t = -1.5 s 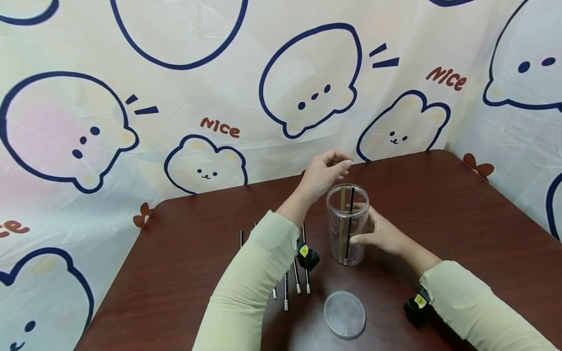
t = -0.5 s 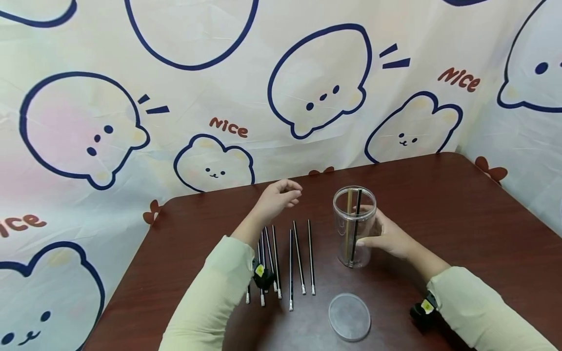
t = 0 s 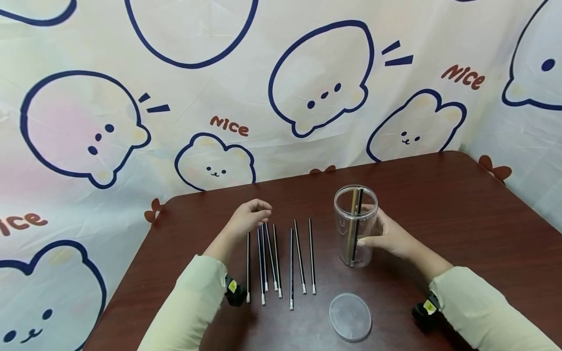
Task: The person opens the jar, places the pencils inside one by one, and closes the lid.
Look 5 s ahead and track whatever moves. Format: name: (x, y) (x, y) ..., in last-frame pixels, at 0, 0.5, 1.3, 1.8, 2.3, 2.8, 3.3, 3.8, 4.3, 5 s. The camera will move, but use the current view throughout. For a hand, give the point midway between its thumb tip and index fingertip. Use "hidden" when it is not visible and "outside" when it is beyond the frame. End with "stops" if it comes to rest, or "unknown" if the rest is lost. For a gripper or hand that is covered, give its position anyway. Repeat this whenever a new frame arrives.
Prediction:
black pencil with white eraser: (249, 265) (249, 265) (247, 264) (244, 264) (237, 260) (242, 238) (263, 209) (288, 179) (318, 151) (358, 171)
left hand: (265, 210) (247, 234) (243, 246) (242, 247) (237, 240) (241, 212) (262, 178) (287, 148) (314, 122) (355, 146)

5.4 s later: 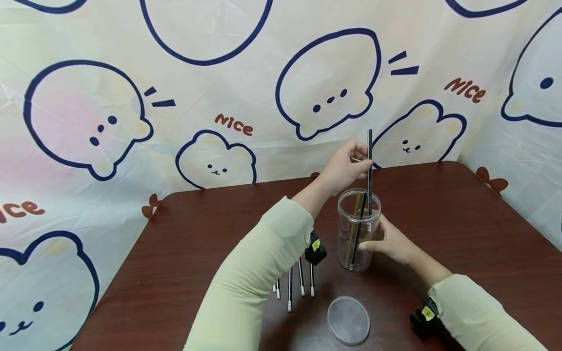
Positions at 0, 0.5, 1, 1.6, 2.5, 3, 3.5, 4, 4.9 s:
black pencil with white eraser: (370, 180) (362, 187) (358, 189) (358, 200) (356, 209) (356, 230) stops
left hand: (364, 158) (356, 162) (349, 158) (348, 169) (354, 167) (351, 173) (338, 179) (302, 195) (254, 235)

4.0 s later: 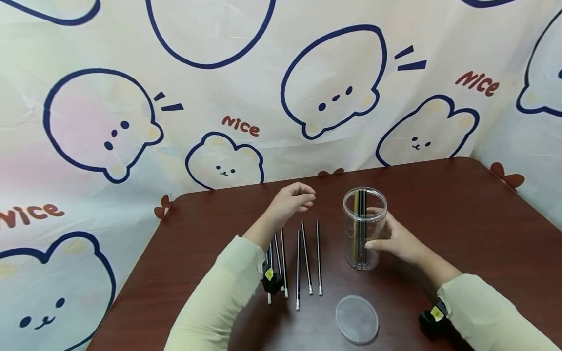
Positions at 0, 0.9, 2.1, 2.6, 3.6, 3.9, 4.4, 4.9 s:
blue and silver striped pencil: hidden (268, 266) (265, 267) (254, 262) (266, 239) (278, 225) (301, 193) (323, 161)
left hand: (307, 194) (261, 235) (258, 247) (253, 249) (260, 215) (270, 201) (291, 167) (312, 133)

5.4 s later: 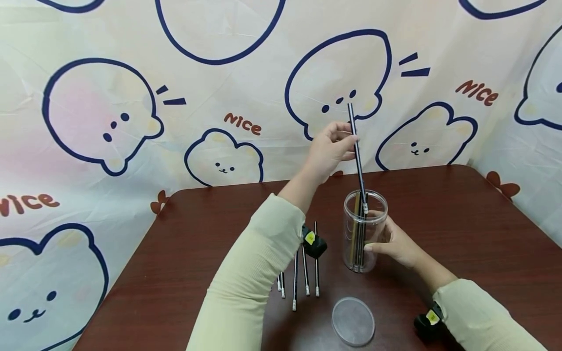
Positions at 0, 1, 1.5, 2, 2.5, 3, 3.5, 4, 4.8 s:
blue and silver striped pencil: (358, 159) (366, 190) (364, 193) (363, 196) (365, 216) (367, 230) stops
left hand: (351, 134) (358, 166) (351, 160) (351, 158) (355, 173) (347, 176) (319, 190) (283, 211) (263, 238)

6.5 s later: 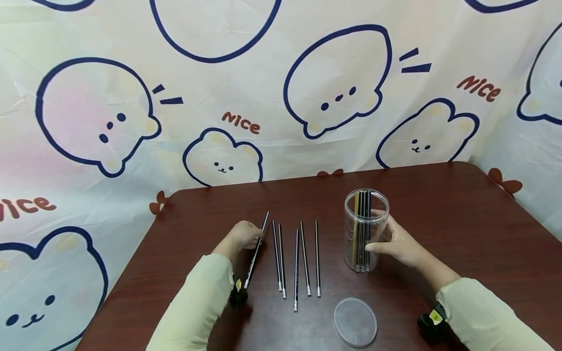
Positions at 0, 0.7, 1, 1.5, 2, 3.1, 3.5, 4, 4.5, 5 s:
dark blue pencil: (257, 249) (274, 216) (290, 199) (320, 156) (353, 149) (371, 182) (365, 185) (365, 192) (366, 212) (365, 222)
left hand: (258, 235) (270, 198) (281, 180) (310, 138) (344, 130) (362, 165) (356, 160) (353, 155) (359, 170) (355, 179)

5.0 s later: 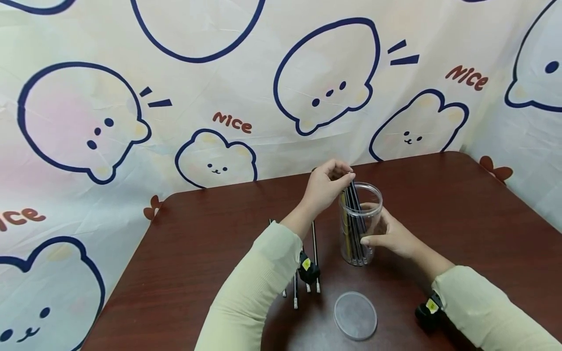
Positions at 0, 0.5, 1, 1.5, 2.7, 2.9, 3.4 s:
left hand: (348, 174) (348, 181) (347, 182) (350, 181) (313, 195) (299, 205) (271, 224)

